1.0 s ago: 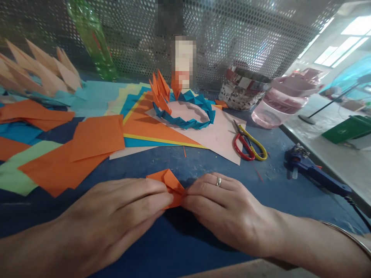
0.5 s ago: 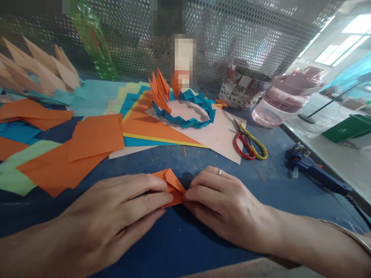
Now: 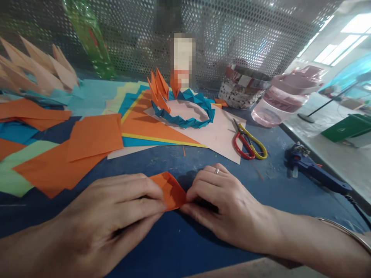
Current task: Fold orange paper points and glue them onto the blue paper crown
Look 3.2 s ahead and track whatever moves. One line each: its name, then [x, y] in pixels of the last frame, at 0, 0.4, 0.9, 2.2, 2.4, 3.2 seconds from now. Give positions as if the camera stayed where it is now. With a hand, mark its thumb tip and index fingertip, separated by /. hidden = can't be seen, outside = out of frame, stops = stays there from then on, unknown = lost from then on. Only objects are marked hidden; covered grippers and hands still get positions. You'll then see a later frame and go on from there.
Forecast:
left hand: [154, 208]/[168, 214] [154, 206]/[169, 209] [153, 214]/[177, 205] [162, 190]/[157, 204] [162, 189]/[157, 202] [157, 187]/[165, 186]
right hand: [184, 205]/[191, 206] [185, 205]/[181, 200] [184, 209]/[186, 208] [185, 197]/[192, 203] [185, 197]/[191, 202] [190, 204]/[174, 206]

